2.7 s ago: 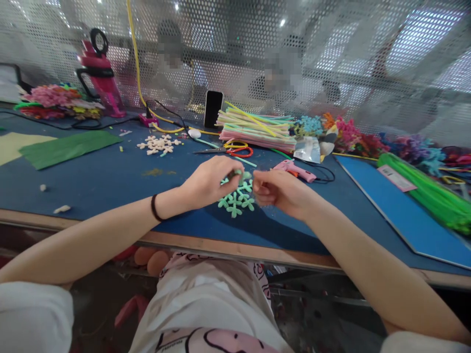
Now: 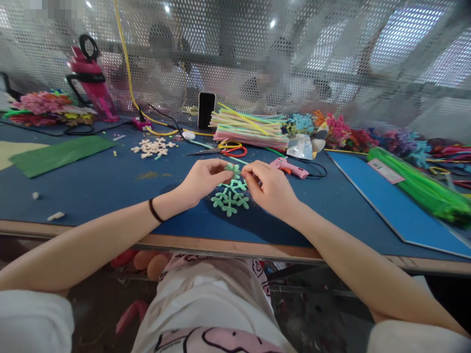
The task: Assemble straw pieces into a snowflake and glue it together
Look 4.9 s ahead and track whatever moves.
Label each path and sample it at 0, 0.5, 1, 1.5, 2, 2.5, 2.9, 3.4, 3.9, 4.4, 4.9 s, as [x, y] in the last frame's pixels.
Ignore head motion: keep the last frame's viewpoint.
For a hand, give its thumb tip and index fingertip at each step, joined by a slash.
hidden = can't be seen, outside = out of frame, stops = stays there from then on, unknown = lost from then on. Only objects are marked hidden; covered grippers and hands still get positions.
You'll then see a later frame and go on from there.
mint green pipe-cleaner flower: [235, 171] [237, 171] [237, 178] [240, 173] [236, 175] [234, 178] [233, 177] [231, 180] [232, 177] stops
left hand: [237, 174]/[234, 173] [241, 173]/[235, 174] [239, 179]/[235, 178] [240, 171]/[239, 168] [235, 173]/[230, 187] [233, 180]/[230, 186] [231, 174]/[229, 187] [231, 182]/[221, 186] [230, 177]/[224, 189] [229, 180]/[219, 190] [232, 183]/[220, 193]
right hand: [246, 174]/[243, 179] [243, 171]/[244, 177] [240, 175]/[240, 180] [241, 176]/[243, 178] [240, 177]/[239, 179] [240, 179]/[236, 180] [240, 178]/[239, 181] [237, 184]/[234, 186] [236, 179]/[235, 177] [235, 179]/[235, 175] [235, 183]/[234, 182]

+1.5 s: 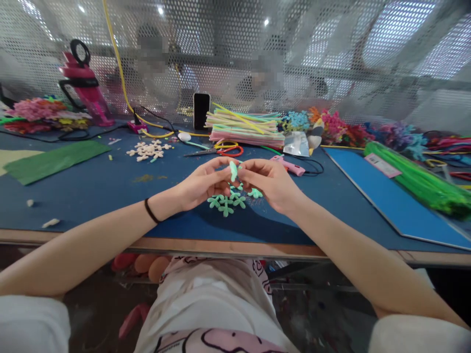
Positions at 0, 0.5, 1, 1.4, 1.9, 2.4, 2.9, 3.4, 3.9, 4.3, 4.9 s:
mint green pipe-cleaner flower: [234, 173] [231, 175] [229, 178] [228, 177] [226, 180] [227, 177] [229, 173] [229, 176] [228, 178] [228, 178] [233, 169]
left hand: [235, 171]/[234, 168] [230, 173]/[226, 187] [228, 180]/[226, 186] [226, 174]/[224, 187] [227, 182]/[216, 187] [225, 177]/[220, 190] [225, 180]/[215, 191] [228, 183]/[216, 194] [224, 183]/[221, 198] [224, 169]/[219, 184] [236, 173]/[229, 174]
right hand: [235, 176]/[238, 178] [235, 177]/[235, 179] [235, 179]/[231, 180] [235, 178]/[234, 181] [232, 184]/[229, 186] [231, 179]/[230, 177] [230, 179]/[231, 175] [230, 183]/[229, 182] [230, 185]/[228, 189] [231, 182]/[233, 183] [232, 174]/[234, 172]

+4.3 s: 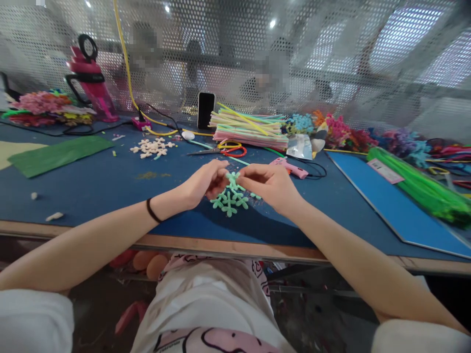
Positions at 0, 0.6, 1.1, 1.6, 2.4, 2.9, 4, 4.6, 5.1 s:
mint green pipe-cleaner flower: [233, 178] [238, 170] [240, 171] [241, 171] [239, 171] [235, 170] [238, 170] [233, 176] [233, 176]
left hand: [229, 169]/[224, 184] [241, 173]/[233, 174] [239, 177]/[235, 176] [235, 174]/[235, 177] [242, 176]/[236, 182] [240, 176]/[234, 178] [237, 169]/[234, 168] [234, 184]/[234, 174] [233, 185]/[236, 182]
right hand: [236, 183]/[237, 184] [237, 175]/[239, 172] [239, 174]/[240, 178] [238, 172]/[243, 177] [239, 173]/[237, 177] [239, 172]/[233, 169] [239, 172]/[238, 169] [236, 179]/[231, 172] [239, 179]/[234, 181]

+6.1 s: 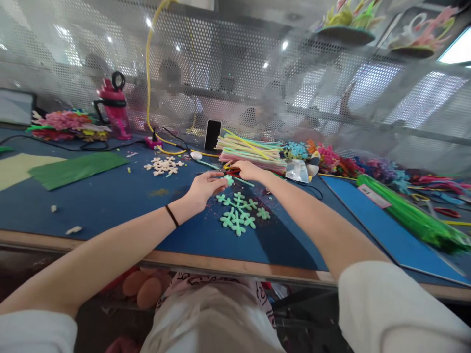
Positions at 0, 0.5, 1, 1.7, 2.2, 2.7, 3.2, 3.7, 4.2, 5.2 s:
mint green pipe-cleaner flower: [228, 180] [223, 172] [223, 172] [227, 177] [227, 179] [233, 180] [241, 188] [245, 194] [246, 187] [246, 193]
scissors with red and yellow handles: [227, 169] [235, 170] [254, 184] [255, 191] [255, 192] [238, 171] [241, 174] stops
left hand: [228, 181]/[225, 177] [220, 175]/[220, 172] [219, 175]/[219, 172] [223, 182]/[223, 175] [224, 181]/[222, 175] [230, 181]/[227, 176] [241, 191]/[239, 187] [247, 196]/[242, 195] [247, 191]/[244, 188] [247, 187]/[242, 193]
right hand: [238, 173]/[228, 172] [235, 175]/[244, 173] [249, 189]/[263, 178] [245, 197]/[263, 186] [245, 195]/[263, 188] [238, 173]/[241, 169] [241, 194]/[240, 196] [242, 199]/[245, 202] [246, 193]/[244, 194] [251, 195]/[245, 196]

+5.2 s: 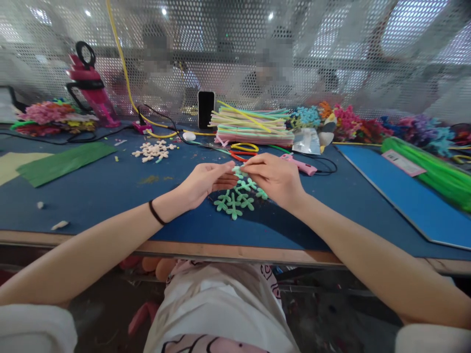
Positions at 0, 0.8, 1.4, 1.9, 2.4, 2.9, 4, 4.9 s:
mint green pipe-cleaner flower: [239, 172] [238, 168] [237, 175] [237, 170] [236, 170] [236, 174] [239, 168] [261, 173]
left hand: [239, 165]/[236, 173] [241, 175]/[234, 167] [243, 172]/[234, 175] [239, 169]/[235, 168] [237, 173]/[230, 165] [243, 179]/[235, 176] [241, 173]/[235, 176] [244, 219]/[256, 206]
right hand: [244, 174]/[238, 176] [239, 170]/[240, 173] [239, 171]/[239, 176] [236, 177]/[237, 175] [241, 170]/[239, 168] [238, 174]/[239, 175] [242, 170]/[243, 174] [263, 174]/[262, 176]

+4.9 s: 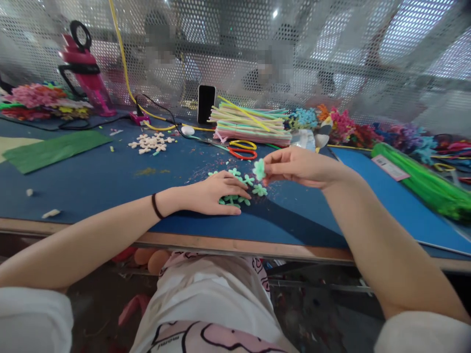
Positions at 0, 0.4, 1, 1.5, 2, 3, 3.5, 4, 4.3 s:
mint green pipe-cleaner flower: [259, 170] [275, 209] [253, 210] [253, 210] [253, 210] [232, 212] stops
small mint green pipe-cleaner flower: [260, 190] [260, 190] [259, 191] [247, 179] [243, 183] [186, 187] hidden hidden hidden
mint green pipe-cleaner snowflake: [232, 198] [227, 187] hidden hidden hidden [219, 181] [219, 181] [219, 181] hidden
pink hot glue gun: [292, 162] [292, 162] [292, 162] [292, 162] [292, 162] [292, 162] [281, 162] [292, 143] [288, 145]
left hand: [240, 214]/[252, 202] [234, 192]/[242, 188] [241, 192]/[244, 193] [244, 179]/[241, 181] [242, 182]/[238, 185] [193, 177]/[183, 184] [225, 192]/[232, 193] [227, 182]/[231, 179] [228, 195]/[228, 197]
right hand: [261, 171]/[260, 172] [275, 207]/[274, 208] [258, 195]/[261, 191] [245, 184]/[249, 183] [242, 188]/[246, 192] [237, 208]/[240, 207] [280, 170]/[291, 173] [289, 156]/[298, 156] [282, 159]/[288, 148]

